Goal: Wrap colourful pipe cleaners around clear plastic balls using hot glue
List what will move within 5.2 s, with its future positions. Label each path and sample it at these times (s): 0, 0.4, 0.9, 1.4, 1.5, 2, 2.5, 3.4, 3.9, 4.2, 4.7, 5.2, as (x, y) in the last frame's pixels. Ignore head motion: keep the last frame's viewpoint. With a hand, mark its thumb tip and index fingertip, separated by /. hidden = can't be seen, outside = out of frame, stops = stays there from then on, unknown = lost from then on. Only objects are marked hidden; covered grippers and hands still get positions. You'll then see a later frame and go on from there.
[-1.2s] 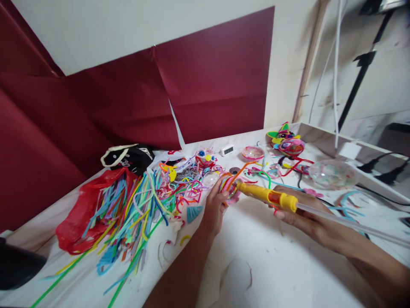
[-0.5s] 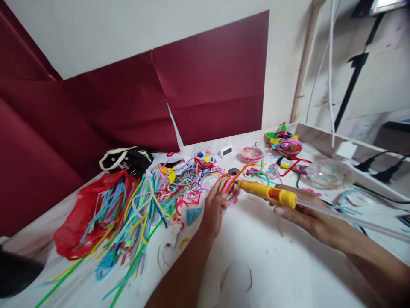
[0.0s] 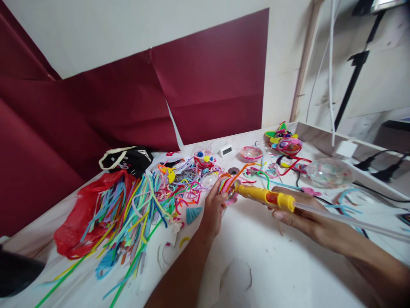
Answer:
yellow hot glue gun: (267, 197) (269, 191) (271, 187) (273, 188) (272, 189) (269, 194) (269, 193) (275, 184) (276, 183) (275, 187) (271, 193) (269, 195)
right hand: (272, 213)/(268, 211) (274, 210)/(262, 199) (275, 205)/(263, 195) (278, 206)/(265, 192) (278, 207)/(266, 196) (275, 211)/(263, 203) (274, 209)/(272, 210) (280, 199)/(271, 196) (279, 199)/(270, 194) (279, 204)/(270, 203) (276, 210)/(267, 204) (276, 214)/(269, 212)

